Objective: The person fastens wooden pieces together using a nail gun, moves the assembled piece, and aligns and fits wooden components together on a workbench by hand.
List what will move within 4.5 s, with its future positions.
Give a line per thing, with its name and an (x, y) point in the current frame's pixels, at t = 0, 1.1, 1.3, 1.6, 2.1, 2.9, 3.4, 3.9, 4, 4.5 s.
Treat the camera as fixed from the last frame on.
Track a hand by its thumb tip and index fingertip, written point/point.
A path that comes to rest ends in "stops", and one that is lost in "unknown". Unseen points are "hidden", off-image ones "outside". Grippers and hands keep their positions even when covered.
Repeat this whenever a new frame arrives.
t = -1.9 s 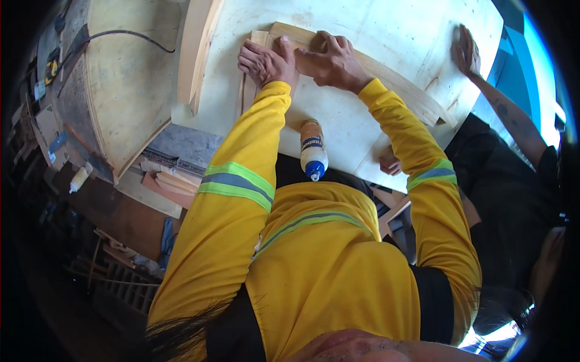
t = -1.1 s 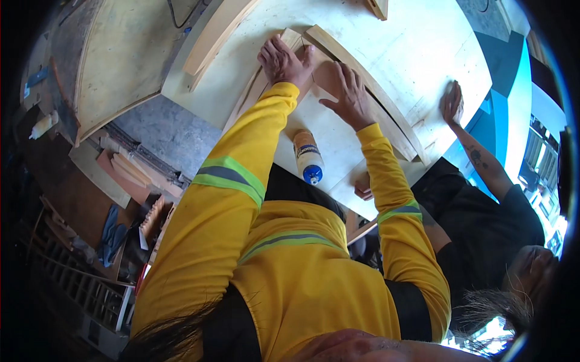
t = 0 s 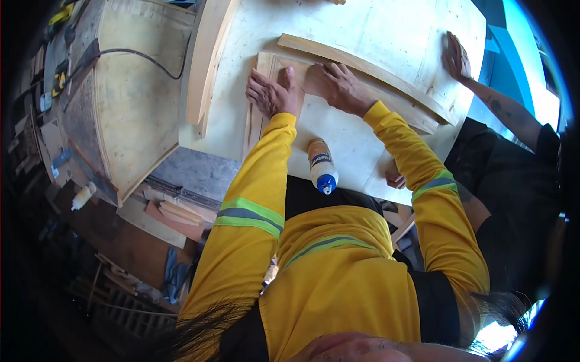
tapered mitered wooden board: (266, 125) (265, 124) (265, 122) (266, 120) (267, 119) (267, 119) (266, 119) (267, 119) (267, 118) (283, 130)
left hand: (292, 69)/(251, 69) (288, 71)/(248, 71) (288, 70)/(248, 70) (287, 69)/(249, 70) (294, 62)/(253, 72) (297, 59)/(250, 70) (296, 63)/(250, 73) (281, 64)/(251, 73) (280, 64)/(250, 72) (288, 84)/(248, 67)
right hand: (331, 95)/(320, 66) (320, 94)/(309, 62) (318, 92)/(307, 61) (317, 92)/(307, 62) (305, 90)/(305, 62) (312, 93)/(302, 65) stops

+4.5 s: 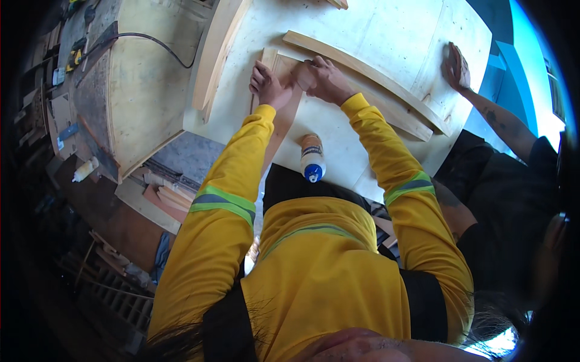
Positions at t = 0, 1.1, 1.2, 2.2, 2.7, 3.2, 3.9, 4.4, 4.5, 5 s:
tapered mitered wooden board: (282, 125) (266, 119) (266, 120) (276, 118) (277, 115) (276, 117) (276, 114) (275, 115) stops
left hand: (291, 82)/(254, 63) (290, 81)/(278, 65) (290, 77)/(277, 64) (298, 116)/(295, 90) (294, 81)/(276, 63) (295, 81)/(280, 62) (301, 85)/(295, 66) stops
right hand: (309, 93)/(307, 64) (311, 95)/(307, 60) (312, 95)/(307, 62) (319, 88)/(315, 55) (319, 88)/(309, 54) (321, 89)/(309, 54) (319, 89)/(307, 55) (315, 88)/(304, 54) (313, 88)/(302, 54) (311, 86)/(302, 55)

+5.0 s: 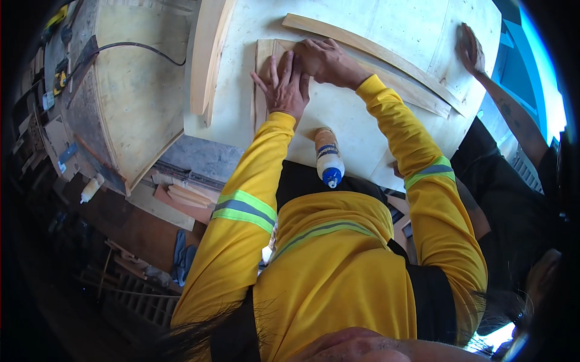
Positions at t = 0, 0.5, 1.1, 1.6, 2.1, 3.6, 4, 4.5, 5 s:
tapered mitered wooden board: (370, 71) (367, 68) (369, 70) (375, 69) (373, 67) (350, 74) stops
right hand: (318, 74)/(305, 40) (319, 73)/(306, 42) (316, 76)/(301, 44) (313, 61)/(298, 48) (311, 59)/(298, 47) (343, 79)/(316, 43) (352, 79)/(331, 55) stops

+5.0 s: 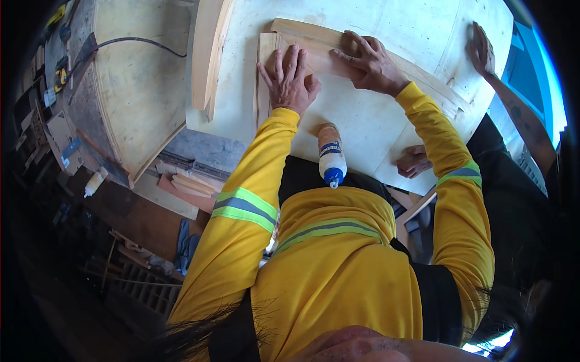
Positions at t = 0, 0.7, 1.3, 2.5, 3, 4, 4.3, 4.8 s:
long wooden strip: (382, 52) (376, 52) (370, 52) (397, 62) stops
tapered mitered wooden board: (283, 106) (282, 105) (282, 105) (286, 119) stops

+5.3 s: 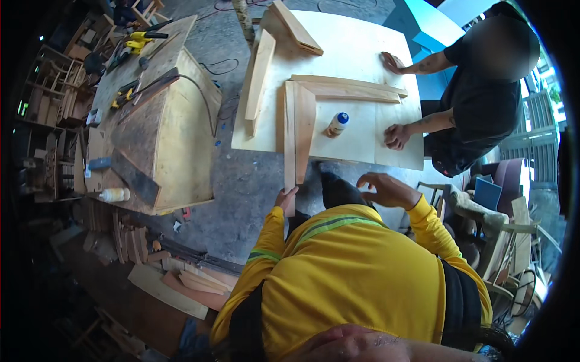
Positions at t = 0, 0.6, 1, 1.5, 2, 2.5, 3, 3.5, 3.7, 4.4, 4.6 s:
long wooden strip: (351, 82) (351, 82) (350, 86) (347, 90) (345, 86) (358, 70) (393, 81) (391, 73) (359, 63) (180, 168) (180, 194)
long wooden strip: (290, 140) (281, 151) (278, 148) (276, 141) (279, 135) (224, 85) (243, 53) (245, 61) (219, 84) (165, 173) (172, 196)
left hand: (296, 188)/(295, 190) (290, 203)/(275, 199) (284, 211)/(270, 207) (277, 209)/(264, 208) (283, 202)/(276, 199) (260, 146)/(253, 149) (269, 102)/(261, 105) (288, 134)/(278, 133) (269, 149)/(266, 150) (243, 207)/(233, 220) (245, 227)/(224, 243)
right hand: (362, 197)/(359, 188) (373, 113)/(372, 106) (355, 94)/(355, 87) (351, 93)/(351, 90) (354, 91)/(352, 87) (369, 77)/(367, 72) (398, 95)/(393, 98) (398, 91)/(391, 95) (370, 74)/(363, 78) (177, 187)/(169, 171) (182, 214)/(173, 201)

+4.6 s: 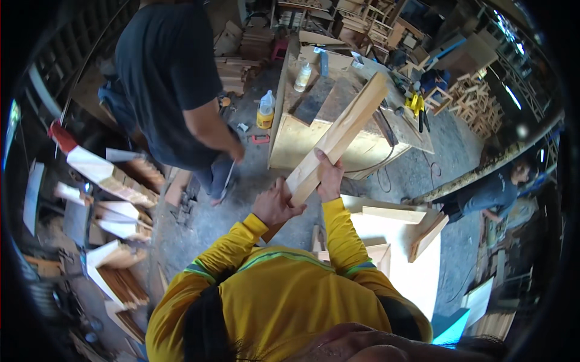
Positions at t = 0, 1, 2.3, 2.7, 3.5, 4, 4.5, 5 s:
long wooden strip: (333, 154) (325, 118) (342, 110) (347, 108) stops
long wooden strip: (326, 145) (321, 113) (337, 106) (341, 104) stops
left hand: (303, 209)/(282, 187) (293, 150)/(287, 133) (313, 130)/(316, 128) (266, 128)/(269, 133) (220, 156)/(213, 158) (267, 111)/(264, 114) (290, 91)/(284, 94) (288, 90)/(282, 95)
right hand: (318, 153)/(327, 146) (320, 113)/(324, 116) (323, 115)/(337, 111) (322, 121)/(337, 116) (324, 131)/(338, 125) (326, 134)/(338, 129) stops

